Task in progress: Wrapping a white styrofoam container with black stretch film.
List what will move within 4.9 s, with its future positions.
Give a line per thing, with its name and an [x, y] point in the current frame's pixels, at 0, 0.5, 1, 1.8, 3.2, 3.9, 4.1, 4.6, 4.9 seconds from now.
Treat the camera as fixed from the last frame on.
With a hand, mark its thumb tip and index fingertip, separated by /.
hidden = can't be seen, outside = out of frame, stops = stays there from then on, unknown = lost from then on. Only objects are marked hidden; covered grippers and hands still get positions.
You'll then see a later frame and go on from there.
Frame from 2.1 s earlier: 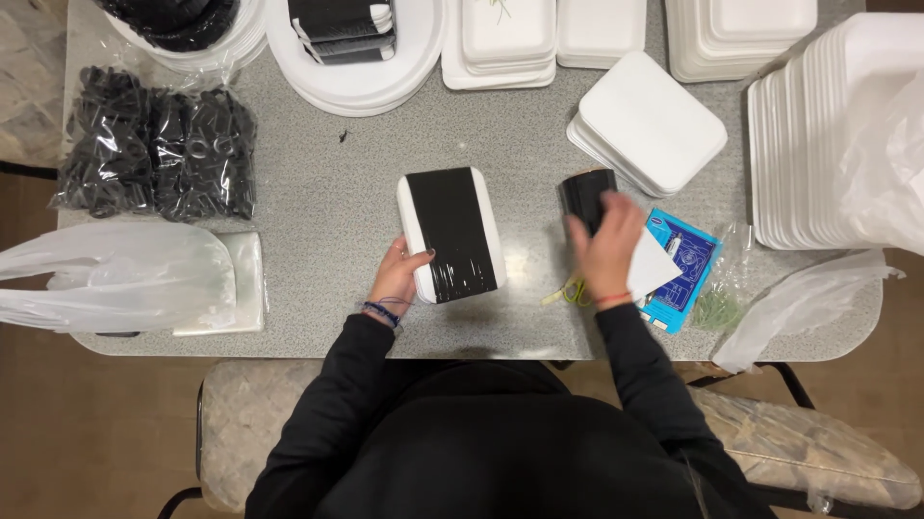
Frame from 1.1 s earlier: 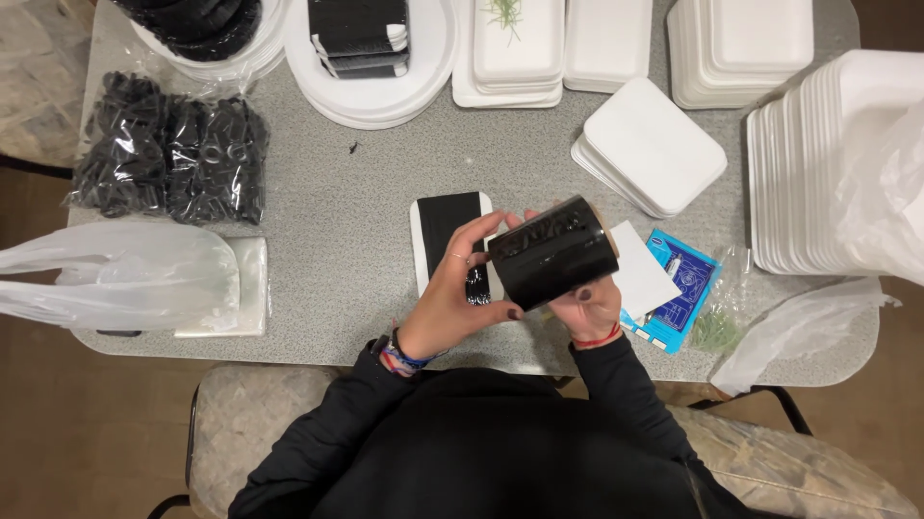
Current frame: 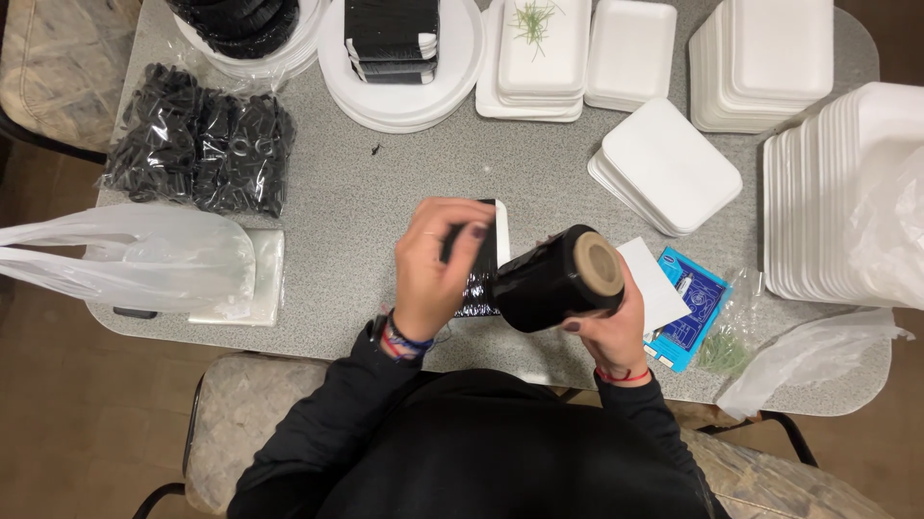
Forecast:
black stretch film roll: [559, 278] [508, 248] [481, 251] [497, 268] [450, 262] [430, 280] [428, 277] [414, 265] [404, 265]
left hand: [477, 220]/[482, 217] [459, 255]/[500, 231] [480, 256]/[446, 205] [509, 263]/[472, 215] [405, 237]/[458, 237] [375, 251]/[443, 254] [369, 252]/[434, 251] [357, 243]/[426, 243] [358, 242]/[419, 243]
right hand: [562, 325]/[583, 240] [503, 311]/[566, 232] [542, 256]/[543, 246] [550, 215]/[525, 236] [582, 214]/[571, 228] [639, 199]/[628, 213] [659, 191]/[649, 208] [689, 186]/[676, 202] [719, 187]/[709, 202]

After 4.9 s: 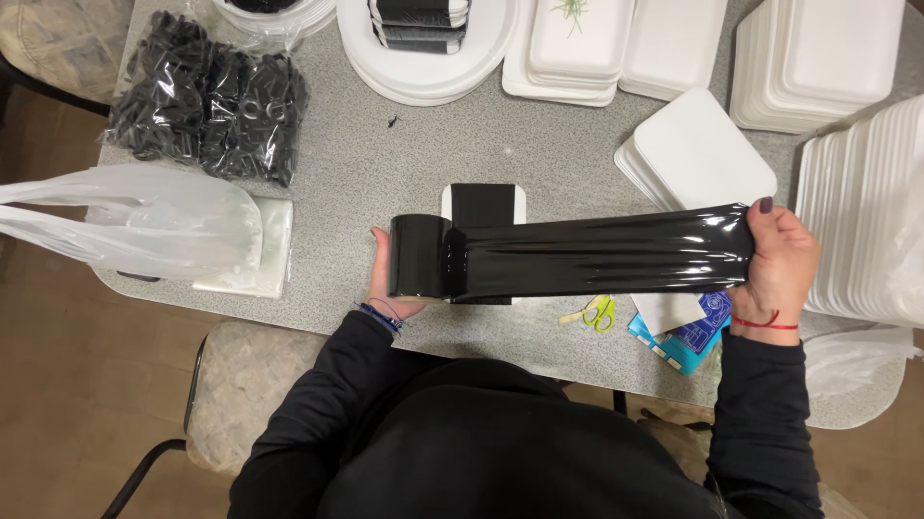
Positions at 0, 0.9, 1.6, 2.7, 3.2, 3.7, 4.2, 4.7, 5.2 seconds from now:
black stretch film roll: [417, 255] [373, 246] [332, 203] [332, 171] [308, 165] stops
left hand: [370, 227]/[434, 231] [355, 238]/[372, 236] [333, 196]/[329, 178] [342, 167]/[312, 144] [388, 129]/[376, 97] [557, 114]/[547, 77] [534, 136]/[524, 128] [538, 138]/[532, 134] [545, 149]/[542, 147]
right hand: [767, 203]/[754, 218] [758, 207]/[747, 225] [622, 174]/[614, 189] [599, 136]/[592, 152] [597, 136]/[586, 148] [568, 124]/[552, 130] [572, 126]/[558, 138] [501, 249]/[534, 243] [500, 257]/[542, 245]

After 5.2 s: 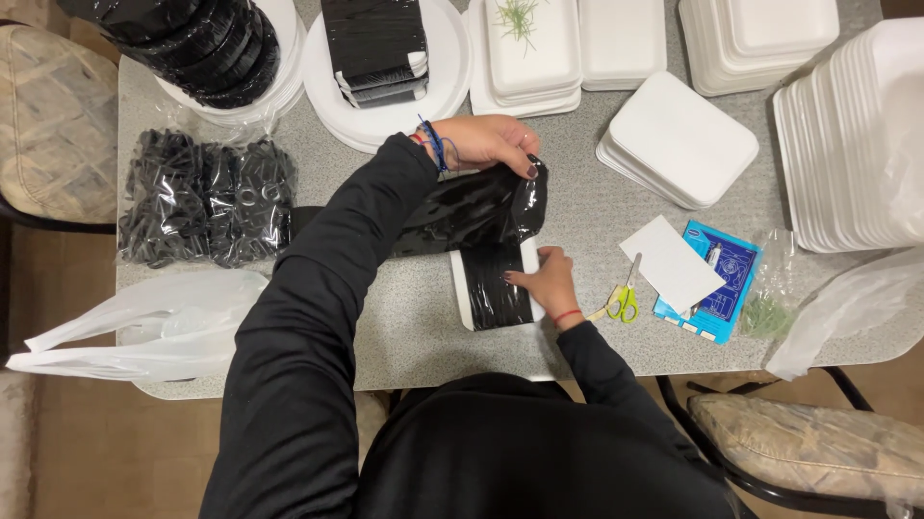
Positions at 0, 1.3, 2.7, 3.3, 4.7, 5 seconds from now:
white foam container with black film band: [495, 271] [655, 281] [456, 275] [459, 265] [453, 264] [447, 260]
left hand: [532, 171]/[528, 170] [572, 124]/[578, 94] [431, 294]/[416, 272] [427, 289]/[417, 269] [421, 285]/[402, 261] [482, 282]/[460, 237]
right hand: [508, 275]/[545, 253] [663, 309]/[703, 282] [492, 317]/[494, 297] [497, 313]/[498, 288] [510, 297]/[520, 285] [560, 246]/[567, 248]

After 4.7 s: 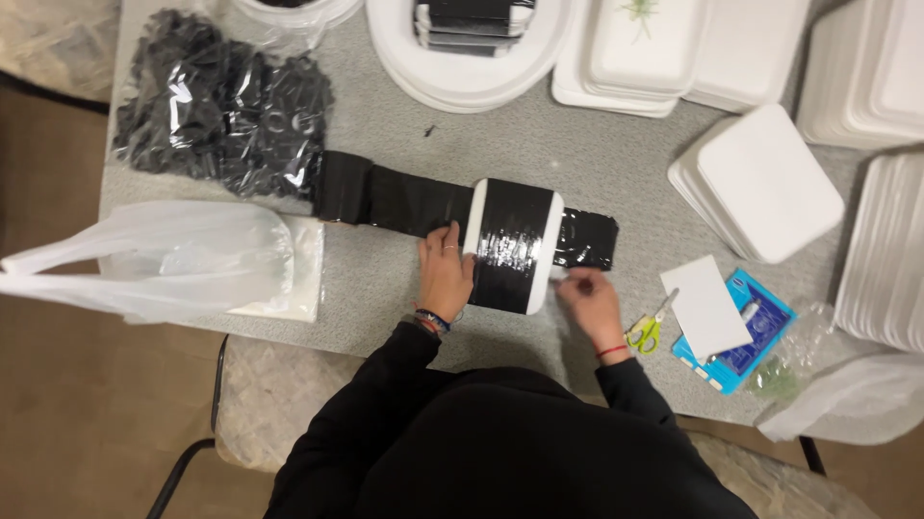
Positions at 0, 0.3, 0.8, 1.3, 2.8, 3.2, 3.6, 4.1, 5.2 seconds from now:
left hand: [469, 257]/[453, 226] [537, 271]/[527, 218] [543, 271]/[533, 214] [542, 270]/[533, 212] [535, 279]/[531, 215] [535, 278]/[519, 206] [540, 281]/[510, 203] [535, 279]/[542, 226] [504, 254]/[515, 242]
right hand: [555, 288]/[566, 275] [619, 245]/[625, 249] [609, 235]/[615, 240] [612, 207]/[608, 229] [557, 193]/[552, 206] [538, 192]/[541, 203] [526, 188]/[544, 194] [538, 187]/[543, 195] [517, 245]/[520, 206]

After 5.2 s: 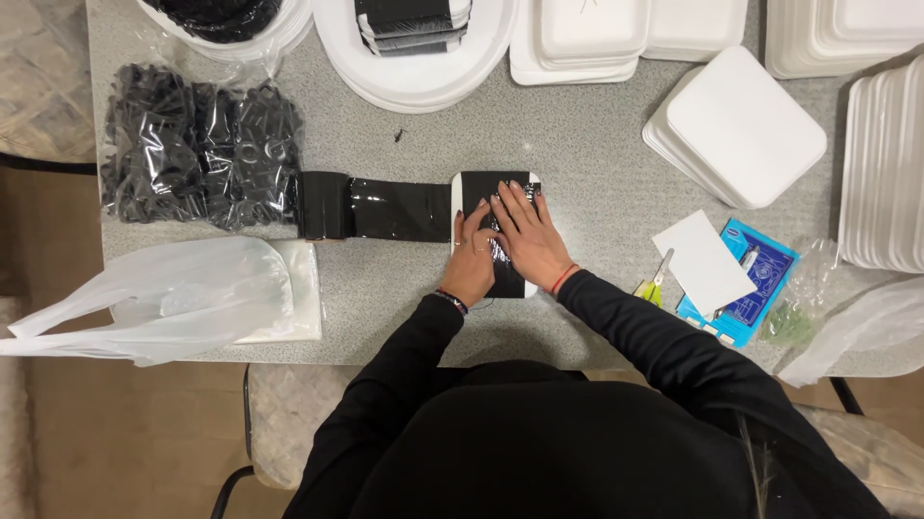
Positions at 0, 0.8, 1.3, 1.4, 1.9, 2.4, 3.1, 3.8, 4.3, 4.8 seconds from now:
black stretch film roll: [325, 205] [325, 205] [325, 198] [324, 194] [337, 197] [420, 208] [492, 213] [522, 210] [528, 198] [537, 201]
left hand: [487, 247]/[495, 234] [408, 211]/[386, 190] [351, 205]/[286, 184] [344, 200]/[289, 193] [318, 195]/[339, 189] [385, 207]/[417, 198] [482, 215]/[486, 204] [528, 212]/[496, 184] [507, 200]/[501, 190] [517, 265]/[477, 197]
right hand: [498, 237]/[494, 198] [515, 234]/[545, 223] [513, 234]/[535, 232] [512, 233]/[534, 231] [512, 233]/[534, 231] [510, 234]/[538, 232] [515, 230]/[545, 220] [524, 247]/[562, 196] [531, 233]/[548, 189] [541, 224]/[553, 196]

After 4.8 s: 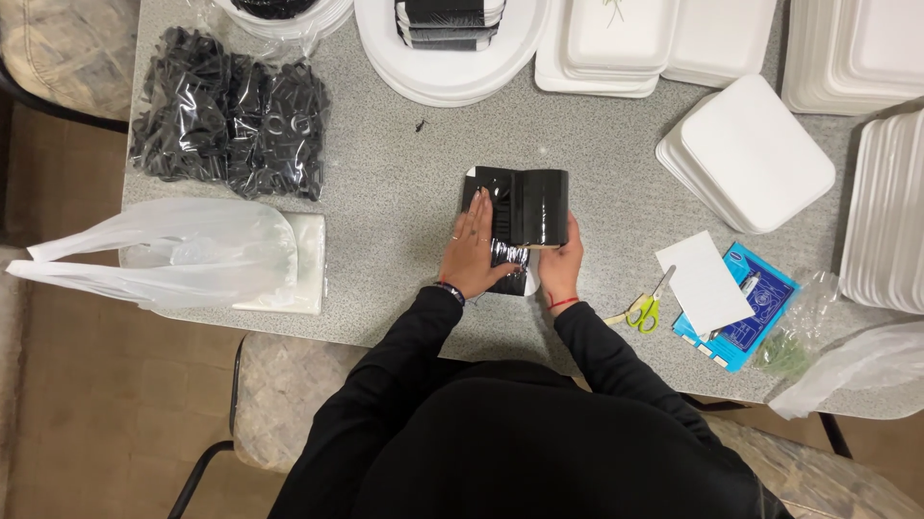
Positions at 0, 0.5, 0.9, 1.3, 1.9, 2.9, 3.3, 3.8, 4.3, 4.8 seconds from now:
white foam container with black film band: [501, 231] [497, 229] [497, 228] [500, 227] [508, 232] [518, 261] [539, 283] [592, 311] [616, 317] [603, 238]
black stretch film roll: [543, 208] [561, 200] [571, 203] [621, 204] [629, 209] [691, 195] [700, 177] [648, 181] [591, 194] [568, 236]
left hand: [518, 268]/[485, 198] [523, 273]/[487, 196] [524, 274]/[488, 194] [526, 275]/[502, 197] [511, 206]/[545, 161] [512, 243]/[533, 202] [514, 277]/[536, 229] [540, 304]/[557, 244] [548, 301]/[547, 181] [538, 223]/[528, 153]
right hand: [545, 231]/[559, 204] [554, 240]/[561, 221] [572, 233]/[577, 220] [638, 221]/[637, 216] [636, 222]/[640, 214] [699, 199]/[694, 185] [704, 187]/[700, 166] [664, 191]/[646, 188] [600, 224]/[599, 216] [569, 258]/[575, 234]

